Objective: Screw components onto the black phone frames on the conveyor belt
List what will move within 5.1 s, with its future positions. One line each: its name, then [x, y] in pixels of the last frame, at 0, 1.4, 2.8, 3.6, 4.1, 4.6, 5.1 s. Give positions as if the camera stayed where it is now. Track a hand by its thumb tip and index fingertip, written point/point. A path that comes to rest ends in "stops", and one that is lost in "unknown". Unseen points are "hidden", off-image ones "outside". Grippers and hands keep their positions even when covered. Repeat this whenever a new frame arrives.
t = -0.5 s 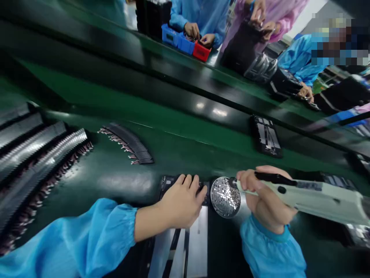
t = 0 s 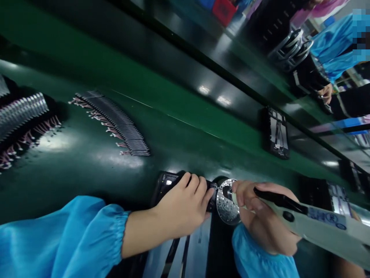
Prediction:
white electric screwdriver: [309, 222] [317, 204] [305, 197] [319, 207] [323, 259] [304, 249] [303, 247]
black phone frame: [180, 232] [181, 232] [180, 232] [181, 233] [179, 242] stops
right hand: [258, 199]/[264, 190] [271, 185]/[280, 178] [263, 181]/[271, 176] [275, 187]/[286, 178] [246, 220]/[258, 213] [246, 217]/[255, 209] [247, 215]/[254, 206]

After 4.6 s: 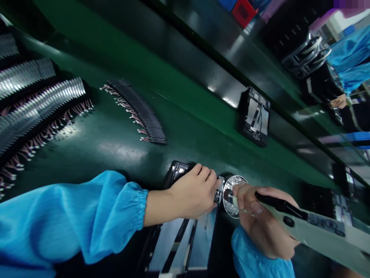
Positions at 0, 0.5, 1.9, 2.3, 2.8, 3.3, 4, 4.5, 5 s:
white electric screwdriver: [309, 228] [309, 226] [307, 227] [306, 228] [300, 232] [358, 233] outside outside [359, 213]
black phone frame: [185, 224] [185, 223] [184, 223] [184, 222] [185, 223] [210, 246] [205, 250] [196, 133] [174, 41]
left hand: [217, 202]/[218, 179] [218, 202]/[219, 179] [217, 203]/[218, 179] [217, 203]/[218, 180] [217, 202]/[217, 179] [215, 200]/[214, 180] [164, 267]/[178, 252] [109, 139]/[153, 119] [186, 94]/[191, 77]
right hand: [255, 203]/[266, 194] [256, 201]/[265, 191] [254, 201]/[265, 193] [250, 204]/[260, 193] [243, 205]/[254, 202] [322, 216]/[342, 209] unknown

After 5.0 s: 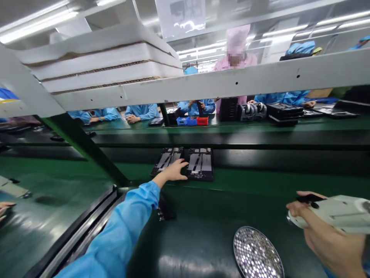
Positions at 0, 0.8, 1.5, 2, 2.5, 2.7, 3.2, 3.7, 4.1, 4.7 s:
white electric screwdriver: [335, 215] [334, 205] [277, 212] [272, 212] [273, 213] [287, 220] [307, 208] [303, 205] [303, 201] [245, 228]
black phone frame: [168, 162] [148, 162] stops
black phone frame: [200, 164] [202, 272] [203, 277] [203, 277] [203, 277] [203, 277] [203, 277] [203, 277] [203, 277] outside
small black wired component: hidden hidden hidden hidden hidden [191, 218] [221, 216] hidden hidden hidden
left hand: [184, 176]/[185, 166] outside [178, 206]/[176, 206] [177, 206]/[176, 207] [175, 210]/[179, 210] [187, 218]/[193, 220] [225, 216]/[227, 216] [225, 225]/[228, 228] [222, 238]/[226, 220] outside/[228, 247]
right hand: [290, 201]/[304, 195] [297, 199]/[302, 191] [251, 212]/[252, 205] [250, 211]/[251, 204] [249, 212]/[250, 203] [258, 214]/[258, 202] [272, 205]/[276, 188] [269, 202]/[276, 189] [276, 197]/[282, 186] [230, 225]/[226, 215]

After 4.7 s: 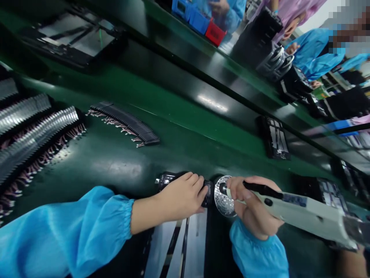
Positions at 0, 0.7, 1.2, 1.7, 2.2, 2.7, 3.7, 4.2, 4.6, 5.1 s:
white electric screwdriver: [292, 210] [275, 199] [276, 198] [292, 187] [282, 183] [282, 182] [272, 218] [267, 217] [265, 218] [299, 228]
black phone frame: [179, 230] [178, 229] [179, 228] [184, 222] [182, 222] [182, 222] [174, 230] [173, 230] [172, 229] [178, 251]
right hand: [248, 191]/[252, 182] [235, 185]/[238, 177] [235, 186]/[239, 178] [255, 176]/[261, 169] [251, 173]/[256, 166] [250, 172]/[255, 167] [231, 204]/[234, 192] [228, 203]/[231, 193] [225, 203]/[231, 199] [251, 205]/[259, 190]

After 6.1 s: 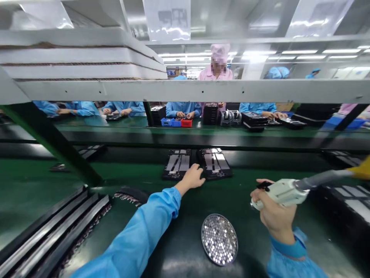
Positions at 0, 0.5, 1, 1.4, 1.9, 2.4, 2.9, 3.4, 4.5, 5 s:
white electric screwdriver: [280, 193] [285, 194] [280, 196] [277, 194] [274, 194] [272, 193] [273, 192] [268, 193] [224, 200] [219, 198]
black phone frame: [177, 164] [127, 167] stops
black phone frame: [214, 163] [204, 166] outside outside [163, 276] outside outside outside [172, 270] [171, 270]
small black wired component: hidden hidden hidden hidden hidden hidden [158, 198] [194, 216] hidden hidden
left hand: [203, 180]/[202, 172] [194, 177]/[197, 172] outside [162, 235]/[170, 206] [156, 236]/[165, 212] [154, 207]/[154, 203] [159, 200]/[157, 208] [198, 219]/[199, 217] [200, 261]/[200, 229] [202, 259]/[203, 230]
right hand: [254, 190]/[261, 184] [258, 190]/[266, 183] [256, 191]/[265, 191] [252, 192]/[261, 190] [250, 192]/[259, 189] [249, 193]/[258, 193] [248, 192]/[256, 191] [246, 192]/[252, 188] [212, 203]/[209, 194] [210, 202]/[208, 194]

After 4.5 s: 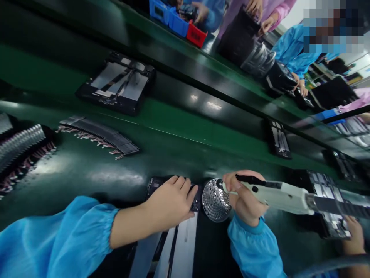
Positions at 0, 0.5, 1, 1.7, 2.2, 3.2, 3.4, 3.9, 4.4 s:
white electric screwdriver: [272, 195] [259, 186] [259, 185] [256, 205] [250, 201] [266, 189] [259, 188] [257, 188] [283, 221]
black phone frame: [168, 233] [166, 232] [166, 233] [162, 238] [161, 238] [164, 230] [164, 230] [163, 231] [164, 234]
left hand: [192, 215]/[196, 188] [195, 214]/[198, 189] [195, 213]/[198, 187] [196, 212]/[198, 186] [196, 212]/[199, 186] [195, 212]/[202, 192] [194, 212]/[201, 192] [191, 209]/[198, 191] [191, 210]/[193, 182]
right hand: [238, 183]/[243, 176] [231, 178]/[235, 170] [230, 178]/[233, 170] [221, 195]/[223, 184] [218, 191]/[218, 185] [233, 181]/[237, 172] [229, 180]/[234, 172] [227, 181]/[230, 174] [242, 202]/[246, 189]

